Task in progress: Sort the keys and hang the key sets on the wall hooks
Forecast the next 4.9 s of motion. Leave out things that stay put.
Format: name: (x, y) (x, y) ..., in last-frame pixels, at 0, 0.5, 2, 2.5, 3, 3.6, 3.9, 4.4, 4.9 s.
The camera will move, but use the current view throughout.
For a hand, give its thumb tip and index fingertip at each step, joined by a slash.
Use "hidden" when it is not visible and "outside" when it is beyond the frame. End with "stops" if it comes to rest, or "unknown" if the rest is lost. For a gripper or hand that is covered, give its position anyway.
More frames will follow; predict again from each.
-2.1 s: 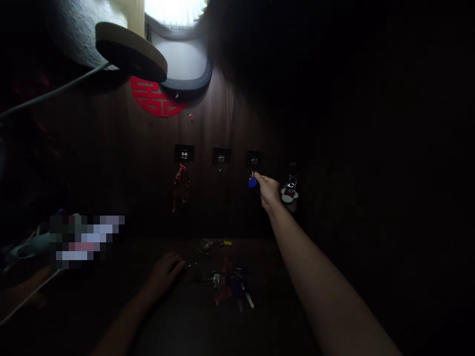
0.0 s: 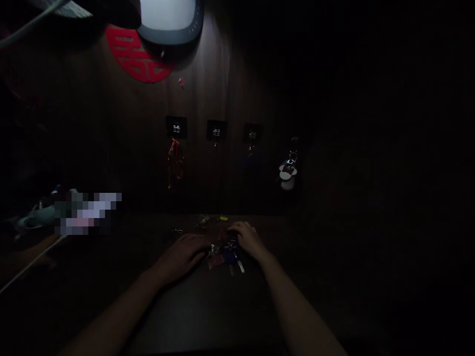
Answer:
key ring with red tag: (222, 237) (222, 237) (209, 234) (206, 232) (216, 232) (246, 214) (251, 200) (252, 167) (247, 172)
left hand: (203, 252)/(213, 244) (191, 241)/(194, 239) (207, 234)/(212, 236) (201, 229)/(203, 232) (202, 230)/(211, 230) (199, 233)/(203, 226) (191, 230)/(195, 227) (190, 232)/(195, 232) (191, 232)/(195, 232)
right hand: (241, 235)/(227, 231) (250, 228)/(246, 230) (211, 228)/(212, 229) (209, 229)/(211, 232) (222, 216)/(223, 217) (250, 205)/(251, 207) (255, 187)/(257, 192) (255, 147)/(258, 153) (257, 164)/(253, 168)

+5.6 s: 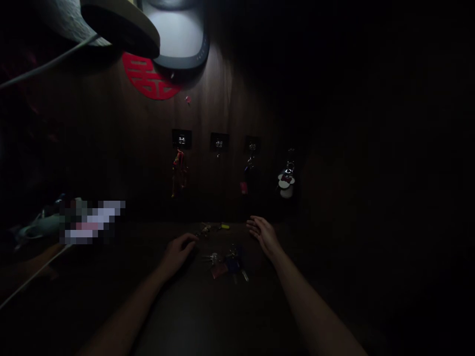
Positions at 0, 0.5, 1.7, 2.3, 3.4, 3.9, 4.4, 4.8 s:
key ring with reddish-brown card tag: (220, 269) (220, 269) (220, 269) (233, 246) (213, 245) (213, 244) (223, 246) (246, 225)
left hand: (196, 242)/(200, 242) (198, 253)/(205, 250) (200, 250)/(196, 257) (206, 251)/(206, 254) (208, 241)/(208, 243) (213, 244)/(213, 247) (215, 250)/(218, 246) (203, 247)/(207, 245)
right hand: (254, 219)/(252, 218) (244, 233)/(242, 231) (246, 239)/(242, 234) (241, 231)/(240, 231) (216, 242)/(215, 230) (217, 233)/(217, 233) (239, 215)/(240, 218) (248, 211)/(249, 210)

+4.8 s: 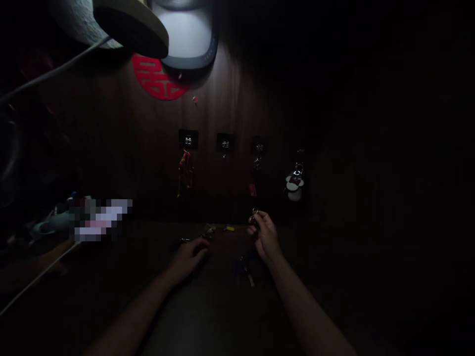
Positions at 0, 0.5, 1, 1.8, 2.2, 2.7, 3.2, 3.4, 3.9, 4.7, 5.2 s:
key ring with reddish-brown card tag: (254, 228) (262, 179) (258, 178) (252, 195) stops
dark key set with metal clip: (183, 240) (183, 240) (183, 240) (183, 240) (183, 240) (183, 240) (183, 240) (183, 240) (181, 247) (197, 244) (205, 240)
key bunch with blue fobs and long silver key: (244, 269) (244, 269) (244, 269) (244, 269) (244, 269) (244, 269) (244, 268) (243, 269) (235, 268) (221, 257) (222, 246)
left hand: (208, 249)/(211, 247) (206, 250)/(210, 250) (207, 250)/(210, 251) (206, 250)/(210, 251) (207, 253)/(210, 253) (202, 252)/(206, 251) (173, 230)/(177, 226) (162, 231)/(169, 224) (176, 243)/(176, 233) (194, 238)/(192, 229) (202, 239)/(202, 229)
right hand: (254, 213)/(255, 213) (263, 170)/(264, 168) (260, 168)/(263, 167) (258, 211)/(259, 204) (258, 230)/(257, 225) (249, 250)/(245, 247) (245, 255)/(240, 253) (244, 256)/(239, 255) (233, 249)/(234, 250) (222, 247)/(219, 246) (218, 242)/(214, 242)

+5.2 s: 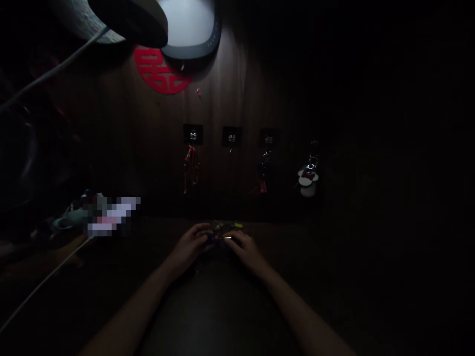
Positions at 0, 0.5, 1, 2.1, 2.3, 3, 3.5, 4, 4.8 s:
dark key set with metal clip: (212, 237) (222, 237) (219, 237) (270, 162) (269, 163) (265, 165) stops
key bunch with blue fobs and long silver key: (229, 243) (228, 248) hidden (237, 258) (237, 258) (237, 258) (237, 258) (237, 258) (224, 261)
left hand: (209, 236)/(209, 226) (219, 240)/(222, 235) (218, 236)/(219, 241) (205, 236)/(207, 240) (205, 236)/(207, 239) (205, 237)/(206, 239) (205, 239)/(207, 241) (207, 244)/(209, 245) (220, 258)/(222, 247)
right hand: (225, 239)/(221, 239) (224, 235)/(227, 238) (222, 234)/(221, 238) (271, 154)/(269, 159) (270, 156)/(268, 162) (274, 190)/(271, 186) (260, 224)/(257, 221) (243, 243)/(240, 241) (226, 249)/(225, 252)

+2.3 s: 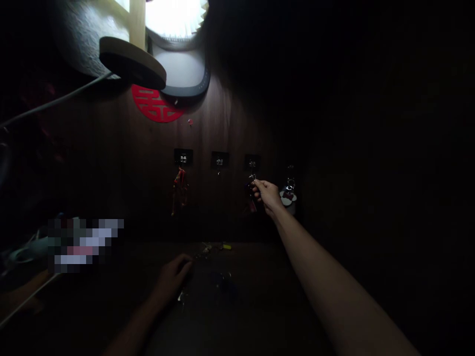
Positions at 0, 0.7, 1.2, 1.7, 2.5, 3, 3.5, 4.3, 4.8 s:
key bunch with blue fobs and long silver key: (226, 283) (226, 283) (226, 283) (226, 283) (212, 290) (213, 288) (209, 286) (210, 276) (215, 270)
left hand: (193, 262)/(194, 265) (193, 263)/(194, 265) (193, 265)/(195, 267) (195, 271)/(196, 272) (208, 286)/(210, 273) (208, 276)/(210, 276) (207, 273)/(210, 279) (207, 272)/(207, 276) (205, 271)/(208, 268)
right hand: (254, 180)/(252, 185) (259, 210)/(256, 206) (247, 246)/(245, 242) (232, 267)/(228, 265) (214, 275)/(213, 279) (211, 268)/(214, 275) (209, 273)/(207, 273) (211, 269)/(212, 270) (221, 257)/(221, 261)

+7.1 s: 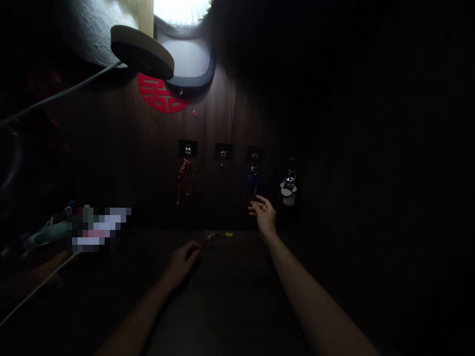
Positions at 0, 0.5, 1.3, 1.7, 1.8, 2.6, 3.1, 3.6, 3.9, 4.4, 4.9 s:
key with yellow tag: (228, 234) (228, 234) (228, 234) (224, 236) (223, 237) (210, 262) (214, 254) (208, 254) (205, 253) (203, 255) (210, 247)
left hand: (200, 251)/(203, 251) (199, 251)/(202, 250) (183, 244)/(187, 240) (184, 245)/(186, 242) (184, 246)/(187, 242) (203, 267)/(210, 256) (206, 259)/(209, 256) (202, 248)/(204, 256) (203, 250)/(204, 261) (202, 247)/(203, 256) (208, 255)/(209, 250)
right hand: (253, 203)/(256, 197) (245, 234)/(247, 229) (232, 248)/(224, 239) (224, 248)/(222, 234) (223, 248)/(220, 239) (216, 262)/(212, 259) (218, 245)/(220, 245) (214, 254)/(209, 250) (211, 261)/(204, 257) (208, 259)/(207, 259) (215, 244)/(217, 245)

